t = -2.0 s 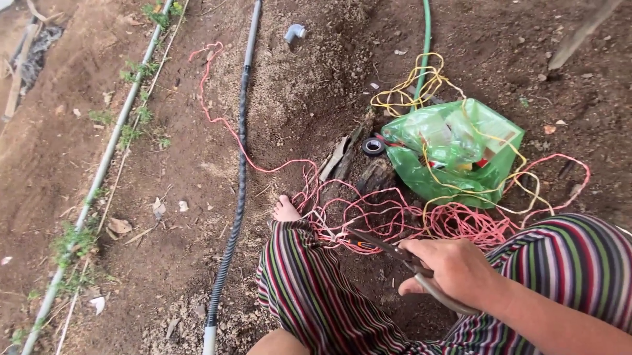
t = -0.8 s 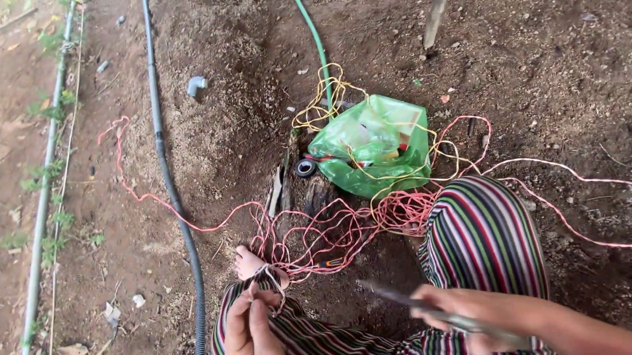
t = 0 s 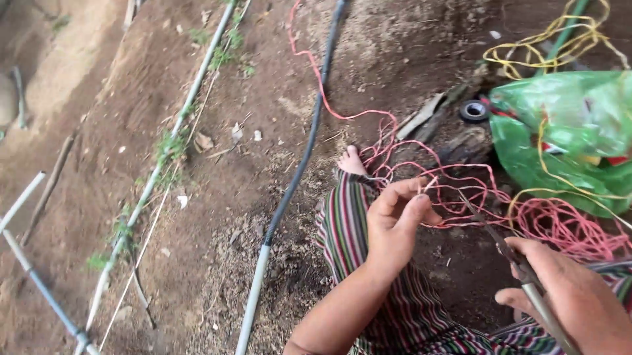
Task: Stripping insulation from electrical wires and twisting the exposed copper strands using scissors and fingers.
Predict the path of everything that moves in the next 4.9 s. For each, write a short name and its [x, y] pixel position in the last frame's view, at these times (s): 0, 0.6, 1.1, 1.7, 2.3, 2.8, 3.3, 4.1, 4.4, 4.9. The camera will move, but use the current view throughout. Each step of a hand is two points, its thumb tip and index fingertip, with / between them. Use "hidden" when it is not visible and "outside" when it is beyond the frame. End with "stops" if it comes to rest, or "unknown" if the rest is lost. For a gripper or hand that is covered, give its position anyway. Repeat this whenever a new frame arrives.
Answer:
metal scissors: [513, 258] [498, 248] [493, 250] [493, 251] [489, 249] [487, 249] [481, 249] [488, 250] [491, 253] [497, 254]
left hand: [424, 203]/[424, 182] [421, 201]/[419, 194] [421, 200]/[421, 199] [420, 201]/[420, 201] [417, 200]/[416, 198] [416, 200]/[415, 198] [417, 203]/[415, 203] [414, 201]/[414, 202] [415, 202]/[416, 203] [417, 200]/[421, 206]
right hand: [500, 303]/[513, 243] [483, 278]/[501, 231] [479, 282]/[497, 237] [478, 286]/[497, 240] [476, 311]/[494, 230] [470, 293]/[490, 233] [465, 306]/[483, 231] [471, 289]/[489, 234] [474, 282]/[492, 240] [501, 262]/[500, 236]

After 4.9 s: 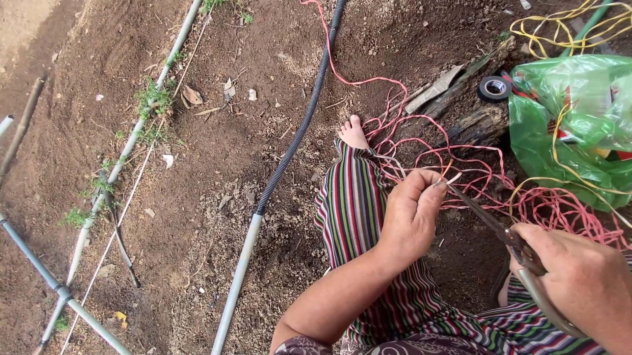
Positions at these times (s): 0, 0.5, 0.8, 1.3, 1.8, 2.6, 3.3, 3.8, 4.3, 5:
metal scissors: [516, 245] [525, 244] [525, 248] [518, 248] [519, 245] [524, 247] [518, 247] [517, 242] [531, 240] [522, 239]
pale pink-white electrical wire: [446, 182] [451, 181] [454, 179] [452, 179] [449, 184] [449, 185] [448, 187] [446, 194] [448, 202] [442, 190]
left hand: [442, 185]/[445, 192] [448, 191]/[441, 175] [448, 186]/[448, 180] [440, 181]/[440, 175] [444, 189]/[443, 192] [450, 196]/[442, 175] [440, 195]/[446, 198] [440, 198]/[437, 202] [443, 208]/[437, 212] [438, 197]/[438, 197]
right hand: [520, 253]/[522, 226] [527, 250]/[528, 233] [522, 255]/[523, 237] [518, 257]/[518, 235] [525, 249]/[526, 228] [529, 256]/[528, 234] [528, 260]/[526, 232] [525, 241]/[524, 220] [548, 252]/[532, 232] [509, 253]/[526, 241]

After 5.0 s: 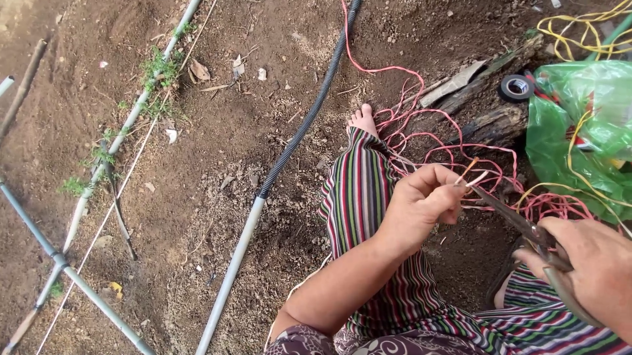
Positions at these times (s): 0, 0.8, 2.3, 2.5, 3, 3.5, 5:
metal scissors: [538, 240] [521, 241] [521, 247] [521, 246] [524, 243] [527, 248] [530, 240]
pale pink-white electrical wire: [464, 184] [452, 179] [454, 179] [455, 178] [459, 177] [457, 181] [460, 183]
left hand: [459, 191]/[459, 191] [452, 186]/[443, 184] [449, 186]/[447, 185] [451, 183]/[447, 185] [458, 185]/[456, 185] [451, 188]/[456, 192] [451, 189]/[455, 195]
right hand: [522, 252]/[542, 242] [501, 279]/[525, 229] [497, 280]/[522, 234] [496, 280]/[526, 233] [505, 271]/[531, 233] [508, 274]/[534, 236] [515, 262]/[536, 228]

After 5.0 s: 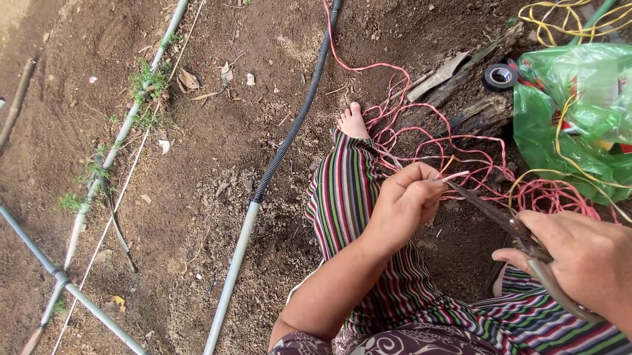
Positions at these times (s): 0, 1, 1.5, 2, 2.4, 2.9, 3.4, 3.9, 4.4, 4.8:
left hand: [435, 185]/[440, 191] [435, 182]/[434, 186] [435, 183]/[437, 187] [432, 177]/[429, 182] [431, 177]/[433, 176] [439, 181]/[433, 178] [437, 182]/[432, 179] [437, 181]/[436, 179] [433, 178]/[437, 186] [431, 184]/[434, 190]
right hand: [504, 254]/[523, 219] [492, 271]/[521, 218] [499, 259]/[523, 230] [512, 276]/[516, 223] [491, 265]/[510, 220] [492, 261]/[514, 219] [492, 260]/[515, 218] [495, 261]/[515, 224] [500, 256]/[519, 228] [501, 257]/[517, 231]

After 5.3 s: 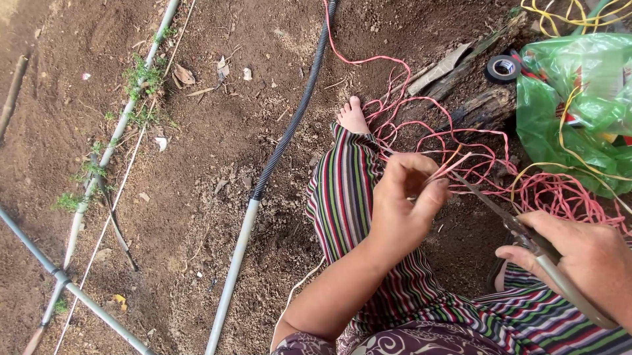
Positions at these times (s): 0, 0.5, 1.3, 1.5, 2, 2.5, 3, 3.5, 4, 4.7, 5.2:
metal scissors: [521, 235] [519, 234] [515, 218] [513, 220] [509, 221] [511, 223] [516, 229] [528, 240] [526, 254] [527, 260] [547, 211]
pale pink-white electrical wire: [441, 173] [448, 171] [439, 169] [438, 170] [440, 171] [439, 170] [441, 174] [441, 198] [432, 211] [429, 217] [415, 146]
left hand: [443, 184]/[429, 170] [439, 176]/[435, 168] [432, 177]/[437, 181] [433, 177]/[436, 179] [437, 180]/[436, 177] [433, 178]/[433, 175] [435, 179]/[438, 181] [432, 199]/[435, 203] [423, 210]/[423, 215] [422, 218]/[422, 220] [406, 151]/[409, 153]
right hand: [508, 257]/[521, 228] [505, 253]/[521, 228] [498, 259]/[520, 201] [498, 263]/[516, 205] [492, 271]/[511, 204] [495, 270]/[512, 212] [501, 268]/[518, 220] [520, 285]/[528, 226] [523, 293]/[517, 239] [526, 296]/[516, 263] [535, 246]/[544, 214]

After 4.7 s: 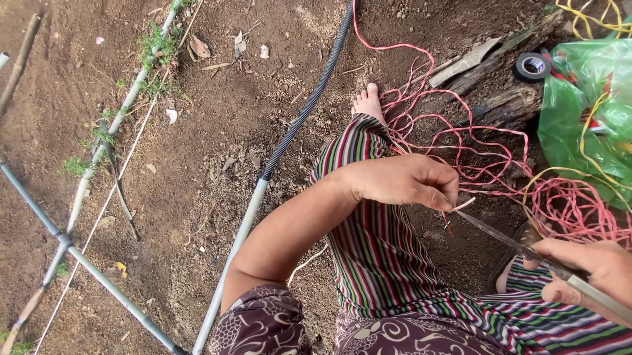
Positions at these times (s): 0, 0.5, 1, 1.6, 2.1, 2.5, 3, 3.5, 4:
metal scissors: [543, 261] [569, 214] [512, 158] [480, 142] stops
pale pink-white electrical wire: [452, 209] [446, 134] [472, 156] [460, 158] [479, 171] [502, 179] [500, 176] [481, 158] [448, 167]
left hand: [445, 209]/[445, 211] [437, 138]/[438, 141] [465, 165]/[477, 157] [448, 166]/[461, 163] [471, 175]/[480, 172] [489, 185]/[497, 179] [491, 183]/[494, 175] [475, 165]/[476, 168] [448, 151]/[440, 178]
right hand: [537, 297]/[529, 264] [550, 249]/[561, 218] [507, 169]/[521, 170] [487, 87]/[492, 63] [506, 178]/[490, 158] [518, 179]/[522, 169] [519, 177]/[523, 172] [529, 145]/[534, 129] [469, 166]/[484, 154]

